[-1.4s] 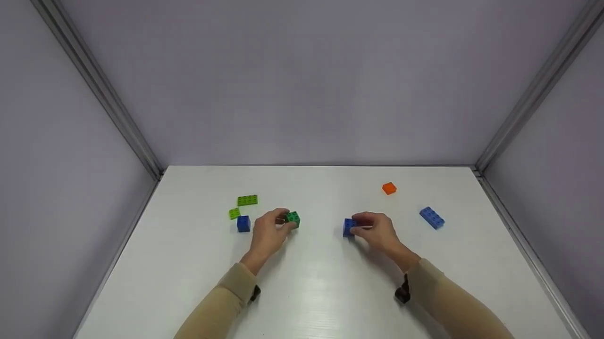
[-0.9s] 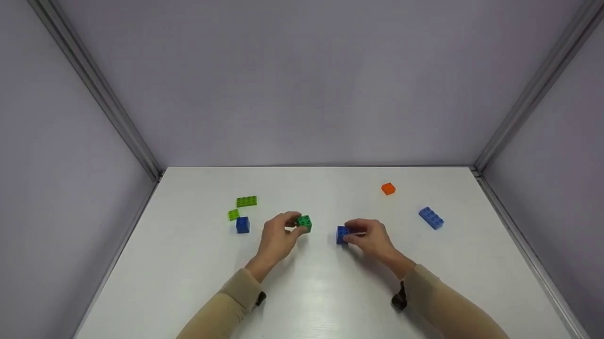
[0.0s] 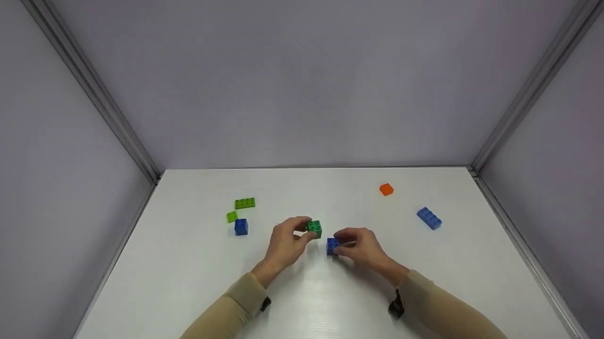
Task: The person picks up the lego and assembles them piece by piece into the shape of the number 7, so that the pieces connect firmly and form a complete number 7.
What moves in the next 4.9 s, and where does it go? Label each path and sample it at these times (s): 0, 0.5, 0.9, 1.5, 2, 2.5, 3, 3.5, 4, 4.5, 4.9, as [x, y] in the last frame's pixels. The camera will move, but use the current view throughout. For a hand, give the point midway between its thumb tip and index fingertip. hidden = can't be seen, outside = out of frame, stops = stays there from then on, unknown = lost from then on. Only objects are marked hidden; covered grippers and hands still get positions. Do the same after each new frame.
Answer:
dark green square brick: [314, 229] [322, 231] [328, 234] [331, 234] stops
left hand: [315, 224] [323, 227] [328, 230] [332, 230] [333, 231] [333, 233] [334, 234] [334, 233] [322, 234] [307, 234] [295, 231]

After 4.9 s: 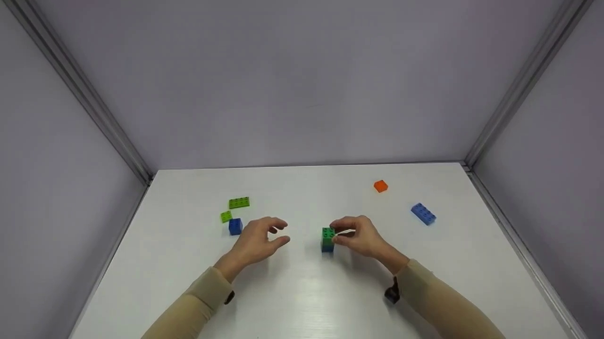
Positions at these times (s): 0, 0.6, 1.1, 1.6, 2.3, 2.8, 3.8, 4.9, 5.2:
blue square brick: [235, 227] [235, 227] [235, 227] [235, 227] [236, 225] [240, 226] [257, 230] [287, 231] [294, 231]
left hand: [290, 230] [271, 226] [255, 223] [240, 222] [236, 222] [241, 223] [260, 227] [290, 227] [297, 227]

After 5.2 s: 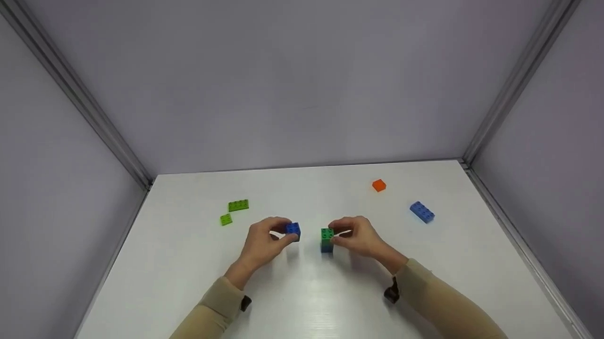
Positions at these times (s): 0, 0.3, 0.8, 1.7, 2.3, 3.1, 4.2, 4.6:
blue square brick: [293, 232] [301, 230] [308, 230] [325, 225] [328, 227] stops
left hand: [296, 228] [304, 227] [311, 226] [328, 223] [329, 223] [330, 226] [316, 226] [305, 224]

